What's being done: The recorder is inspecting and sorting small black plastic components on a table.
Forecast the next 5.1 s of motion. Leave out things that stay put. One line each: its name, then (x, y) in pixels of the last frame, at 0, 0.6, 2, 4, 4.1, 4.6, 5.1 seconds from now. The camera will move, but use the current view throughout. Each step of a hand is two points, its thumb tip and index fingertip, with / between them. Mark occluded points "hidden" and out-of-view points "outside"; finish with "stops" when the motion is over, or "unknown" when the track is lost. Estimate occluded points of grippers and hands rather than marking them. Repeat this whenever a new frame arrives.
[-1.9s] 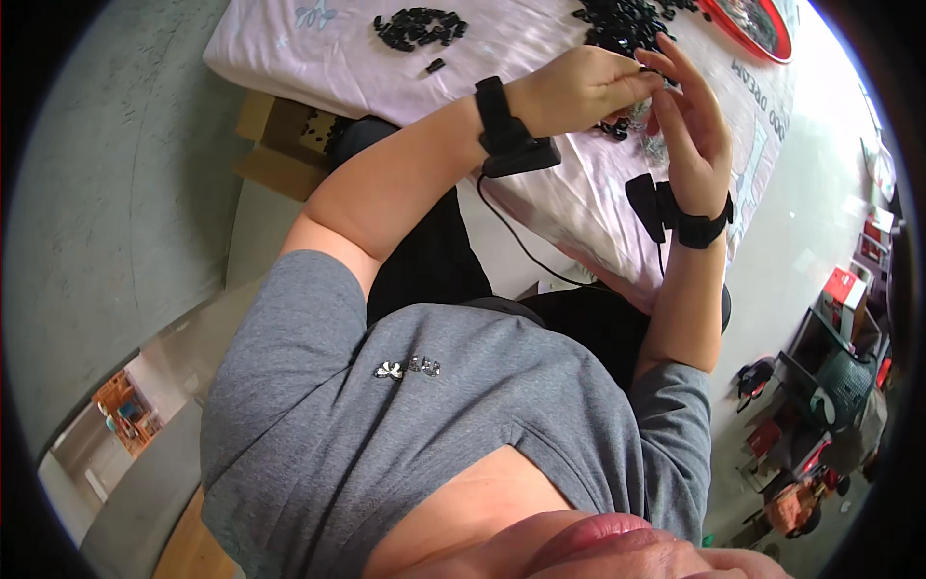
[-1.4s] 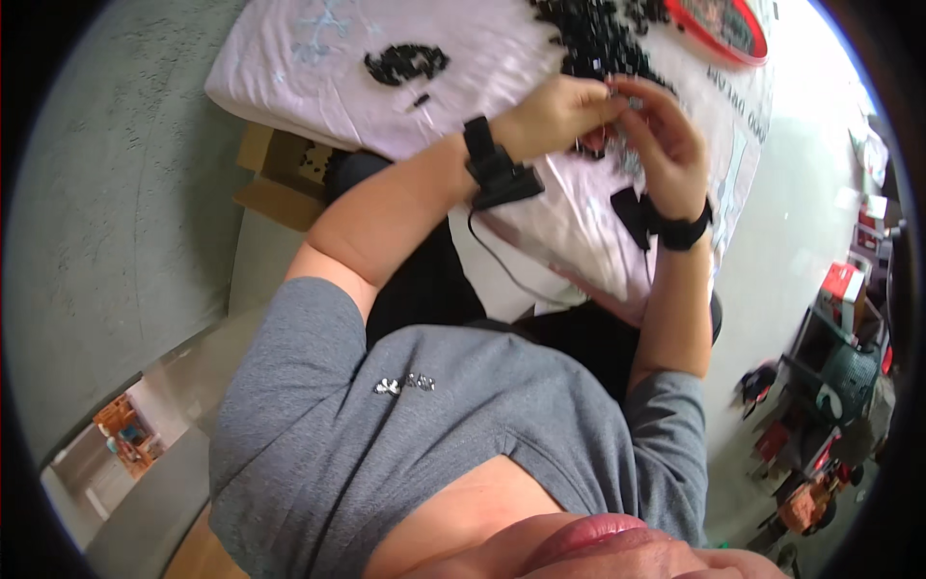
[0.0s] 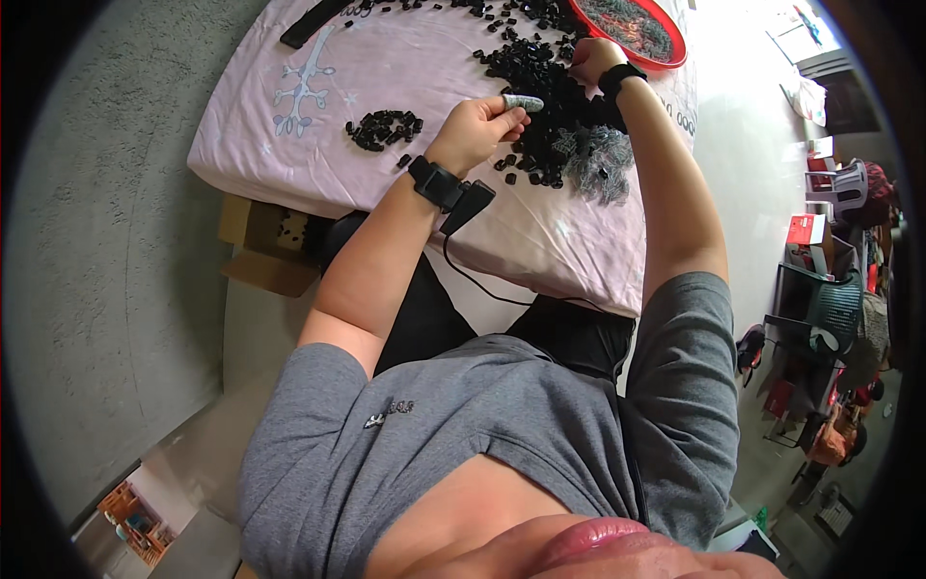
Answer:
left hand: (521, 113)/(531, 117) (513, 104)/(519, 104) (521, 112)/(525, 111) (531, 125)/(525, 120) (533, 123)/(533, 116) (528, 126)/(521, 117) (527, 132)/(524, 125)
right hand: (569, 69)/(571, 60) (555, 112)/(550, 96) (546, 118)/(545, 108) (540, 129)/(529, 114) (540, 128)/(527, 116) (530, 128)/(535, 96) (520, 139)/(520, 104)

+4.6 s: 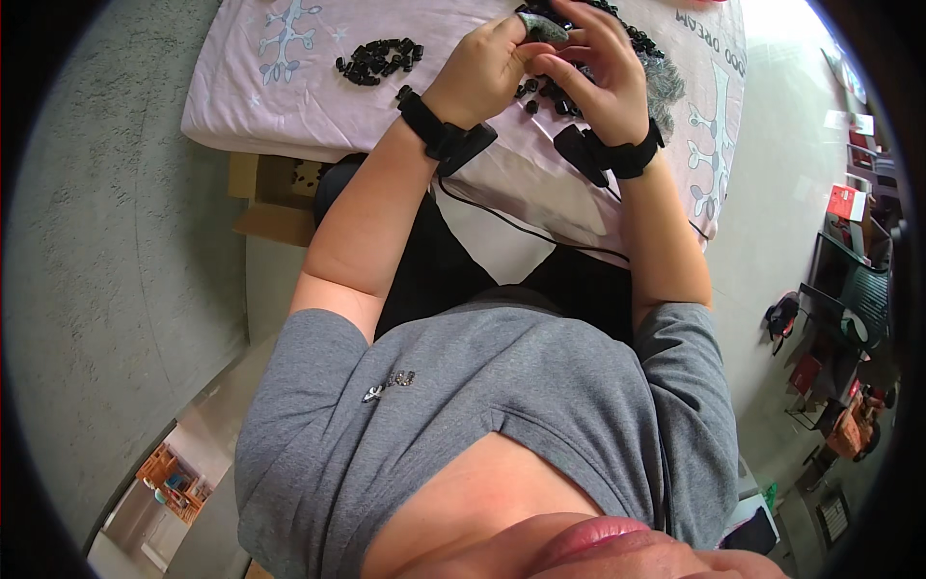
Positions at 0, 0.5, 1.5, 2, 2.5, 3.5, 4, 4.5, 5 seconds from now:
left hand: (551, 46)/(541, 37) (549, 53)/(546, 46) (532, 31)/(569, 43) (529, 34)/(557, 39) (542, 45)/(566, 47) (427, 33)/(404, 25) (518, 18)/(514, 3) (547, 46)/(563, 41) (543, 30)/(554, 35)
right hand: (552, 48)/(556, 12) (541, 61)/(539, 21) (559, 49)/(550, 25) (566, 54)/(557, 31) (570, 56)/(555, 32) (632, 51)/(635, 26) (650, 59)/(648, 51) (600, 40)/(598, 37) (586, 48)/(588, 42)

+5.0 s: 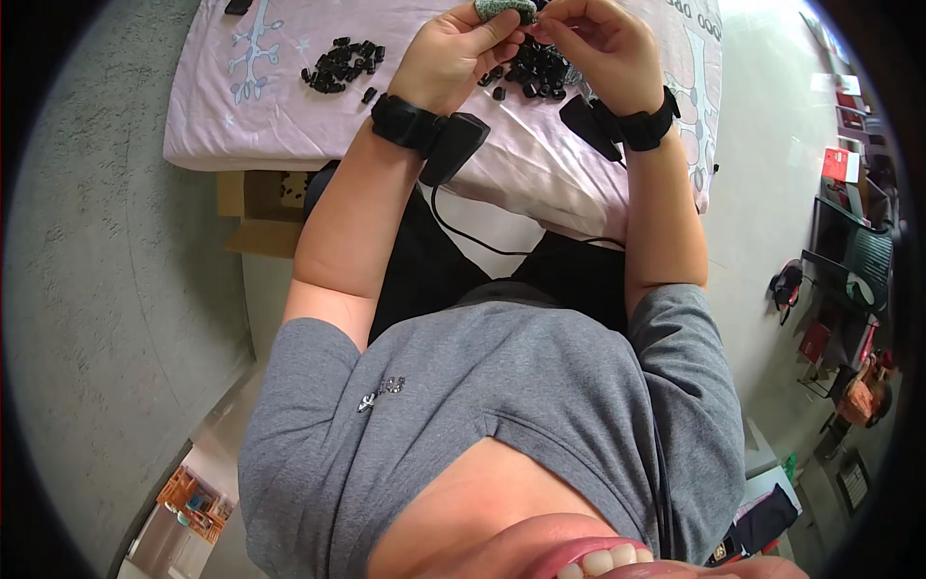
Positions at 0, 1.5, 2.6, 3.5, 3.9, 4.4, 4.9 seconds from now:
small black plastic component: hidden hidden hidden hidden hidden (449, 39) (513, 2)
left hand: (501, 14)/(514, 18) (479, 1)/outside (498, 10)/outside (512, 33)/(517, 26) (514, 24)/(514, 5) (456, 37)/(447, 22) (478, 11)/(496, 6)
right hand: (547, 27)/(549, 20) (580, 1)/(573, 14) (575, 15)/(572, 11) (541, 31)/(547, 27) (523, 18)/(523, 14) outside (545, 18)/(534, 6)

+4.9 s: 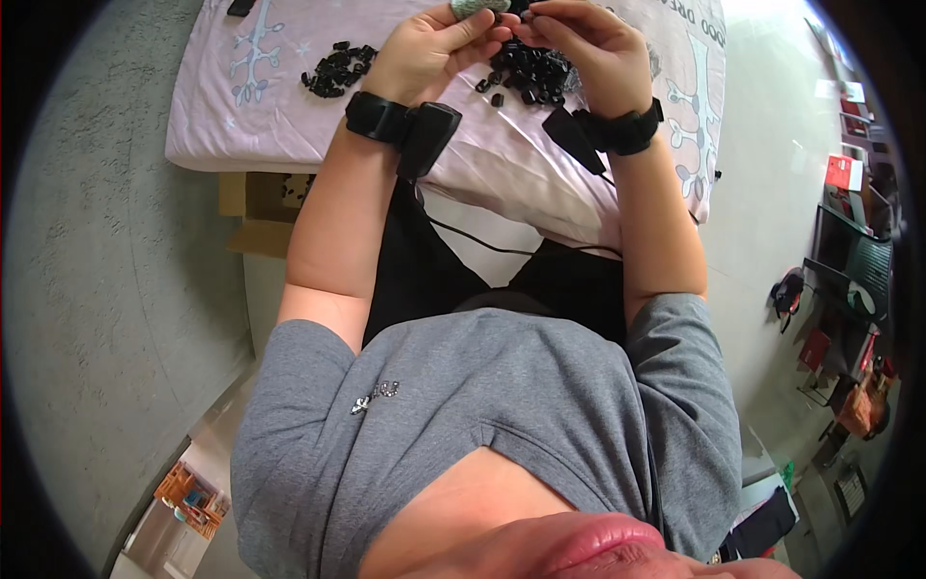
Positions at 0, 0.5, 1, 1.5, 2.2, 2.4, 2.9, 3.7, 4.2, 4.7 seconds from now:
small black plastic component: (514, 7) (498, 15) (519, 25) (521, 24) hidden hidden hidden hidden hidden hidden
left hand: (477, 16)/(496, 10) (482, 15)/outside (508, 21)/(524, 7) (502, 18)/(514, 24) (514, 32)/(521, 20) (519, 36)/(530, 25) (373, 39)/(368, 17) (467, 22)/(474, 4) (478, 25)/(477, 13) (490, 3)/(496, 3)
right hand: (545, 23)/(534, 11) (543, 24)/(535, 15) (532, 29)/(525, 22) (531, 31)/(528, 26) (521, 34)/outside (509, 43)/(507, 3) (614, 42)/(611, 33) (606, 34)/(602, 28) (611, 28)/(603, 19) (561, 18)/(555, 11)

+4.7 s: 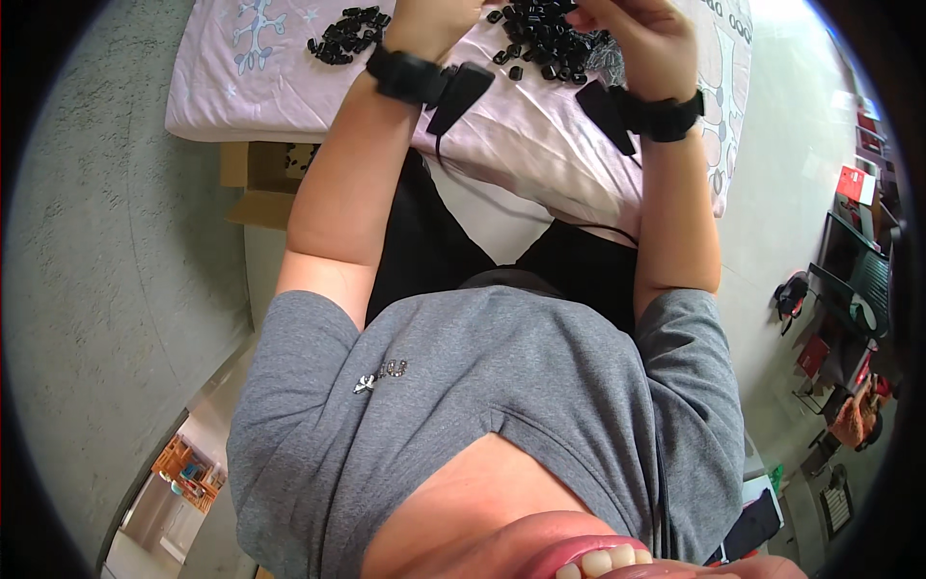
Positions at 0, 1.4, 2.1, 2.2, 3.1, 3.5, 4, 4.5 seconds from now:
right hand: outside outside outside (550, 1)/outside (552, 3)/outside (549, 6)/(545, 0) (560, 9)/(559, 2) (553, 6)/outside

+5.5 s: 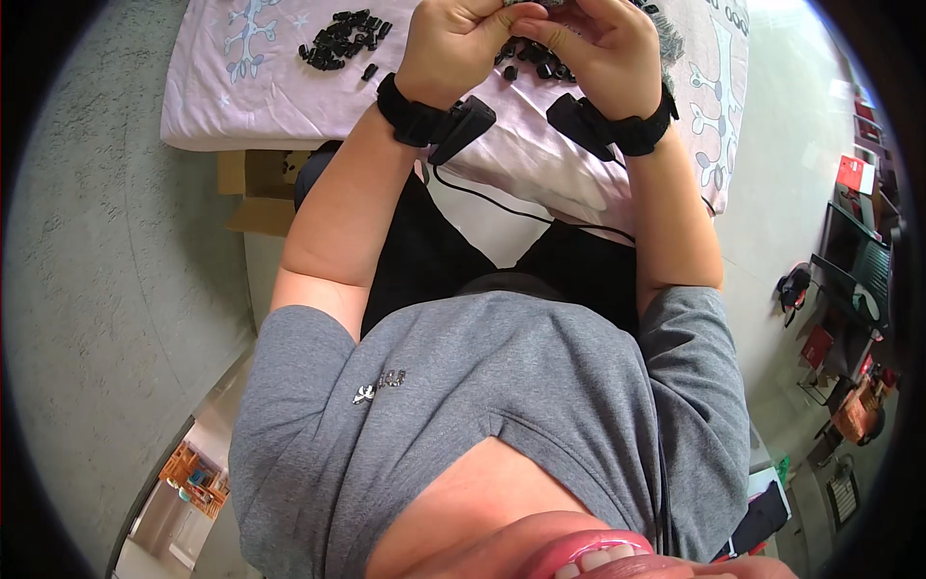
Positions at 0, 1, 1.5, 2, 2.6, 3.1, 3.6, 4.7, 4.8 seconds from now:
small black plastic component: hidden hidden outside (534, 0) (534, 2) outside (537, 2) hidden hidden
left hand: (525, 6)/outside outside outside outside (507, 0)/outside (525, 9)/(530, 0) (516, 1)/outside outside outside
right hand: (532, 22)/outside (608, 6)/(607, 8) (545, 18)/(554, 24) (547, 17)/(557, 26) (551, 15)/(560, 21) (549, 20)/(563, 25) (530, 9)/outside outside outside

